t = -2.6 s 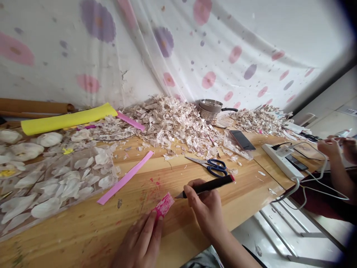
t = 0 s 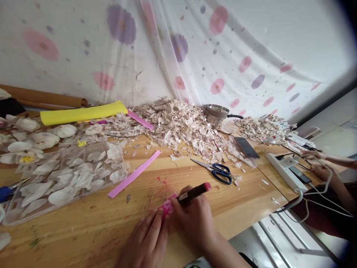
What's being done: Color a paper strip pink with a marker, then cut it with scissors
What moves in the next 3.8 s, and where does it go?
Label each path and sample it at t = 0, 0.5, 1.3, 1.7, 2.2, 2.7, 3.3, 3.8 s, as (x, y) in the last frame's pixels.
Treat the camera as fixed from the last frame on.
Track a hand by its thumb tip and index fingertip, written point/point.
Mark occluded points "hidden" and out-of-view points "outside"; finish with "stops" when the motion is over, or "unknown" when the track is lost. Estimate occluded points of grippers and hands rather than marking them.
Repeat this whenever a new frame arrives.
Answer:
black marker with pink tip: (192, 194) (193, 198) (196, 201) (199, 194) (212, 199) (211, 212) (194, 223) (210, 215)
short bright pink paper strip: (166, 208) (166, 209) (167, 208) (168, 208) (166, 210) (159, 219) (158, 216) (167, 226)
black marker cap with pink end: (204, 188) (207, 195) (211, 198) (212, 190) (232, 206) (236, 219) (214, 232) (234, 213)
left hand: (148, 240)/(165, 220) (148, 239)/(166, 220) (147, 240)/(165, 219) (147, 241)/(166, 219) (150, 242)/(167, 220) (169, 250)/(180, 233) (169, 248)/(176, 225) (163, 256)/(177, 240)
right hand: (175, 197)/(180, 206) (174, 197)/(178, 206) (178, 200)/(181, 209) (179, 198)/(183, 207) (188, 189)/(189, 193) (187, 208)/(186, 208) (177, 212)/(174, 213) (184, 214)/(185, 218)

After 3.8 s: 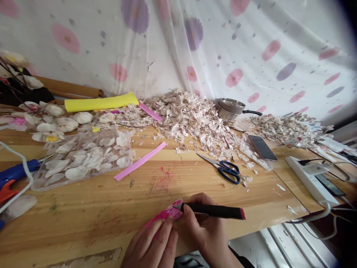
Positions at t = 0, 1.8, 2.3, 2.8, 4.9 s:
black marker with pink tip: (211, 211) hidden (261, 169) (262, 206) (229, 228)
short bright pink paper strip: (166, 214) (173, 208) (173, 210) (173, 212) (166, 218)
black marker cap with pink end: (238, 214) hidden (287, 161) (311, 198) (153, 234)

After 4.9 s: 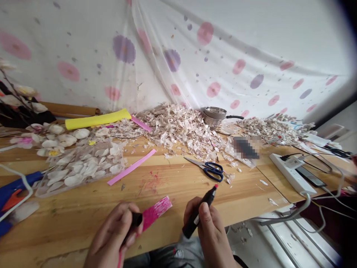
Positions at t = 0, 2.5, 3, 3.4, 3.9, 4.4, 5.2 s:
black marker with pink tip: (200, 211) (203, 212) (192, 210) (184, 216) (185, 218) (181, 218) (181, 227)
black marker cap with pink end: (136, 220) (212, 248) (217, 214) (206, 223) (205, 230) (202, 233) (203, 239)
left hand: (138, 208)/(142, 215) (130, 249)/(150, 239) (155, 229)/(160, 214) (153, 237)/(160, 227) (153, 234)/(158, 226) stops
right hand: (201, 202)/(185, 220) (209, 201)/(193, 178) (168, 204)/(165, 204) (164, 215)/(162, 205) (167, 211)/(165, 209) (162, 215)/(161, 207) (167, 219)/(163, 213)

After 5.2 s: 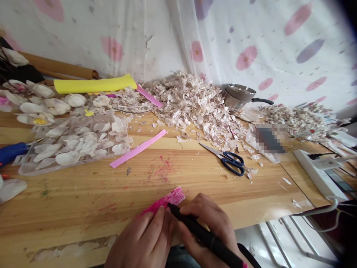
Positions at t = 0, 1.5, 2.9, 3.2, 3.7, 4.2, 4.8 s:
black marker with pink tip: (204, 235) (209, 234) (216, 226) (218, 230) (215, 237) (215, 236) (215, 232)
black marker cap with pink end: (239, 263) outside (249, 256) (250, 262) outside outside (249, 263)
right hand: (184, 220)/(180, 215) (192, 224)/(193, 210) (194, 217)/(195, 216) (193, 218)/(194, 217) (192, 220)/(190, 221) (194, 216)/(192, 218) (191, 215)/(192, 218)

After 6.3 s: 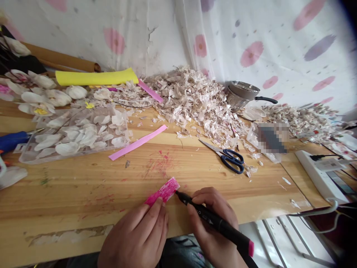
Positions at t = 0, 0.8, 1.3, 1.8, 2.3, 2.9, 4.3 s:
black marker with pink tip: (213, 220) (215, 216) (217, 228) (199, 220) (198, 227) (198, 229) (194, 231)
short bright pink paper strip: (162, 194) (163, 193) (157, 198) (151, 200) stops
black marker cap with pink end: (246, 245) (248, 241) (257, 256) (227, 247) (225, 252) hidden hidden
left hand: (160, 225)/(166, 214) (158, 226)/(164, 215) (153, 225)/(160, 216) (157, 233)/(167, 222) (157, 216)/(162, 202) (158, 219)/(161, 203) (154, 219)/(161, 204)
right hand: (190, 207)/(191, 209) (192, 203)/(192, 207) (196, 217)/(199, 211) (178, 206)/(179, 207) (178, 211)/(180, 213) (182, 210)/(183, 215) (184, 212)/(185, 218)

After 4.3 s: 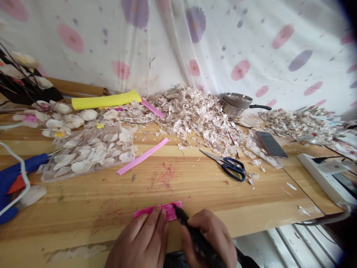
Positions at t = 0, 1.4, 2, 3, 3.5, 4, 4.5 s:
black marker with pink tip: (200, 240) (205, 241) (195, 244) (198, 246) (221, 238) (195, 253) (192, 257)
left hand: (161, 231)/(167, 216) (160, 232)/(165, 216) (162, 231)/(166, 215) (162, 231)/(165, 214) (164, 229)/(166, 214) (161, 243)/(167, 226) (161, 245)/(167, 231)
right hand: (189, 222)/(191, 227) (187, 220)/(188, 223) (180, 224)/(181, 227) (186, 227)/(187, 230) (199, 217)/(202, 222) (189, 249)/(190, 241) (183, 239)/(182, 242)

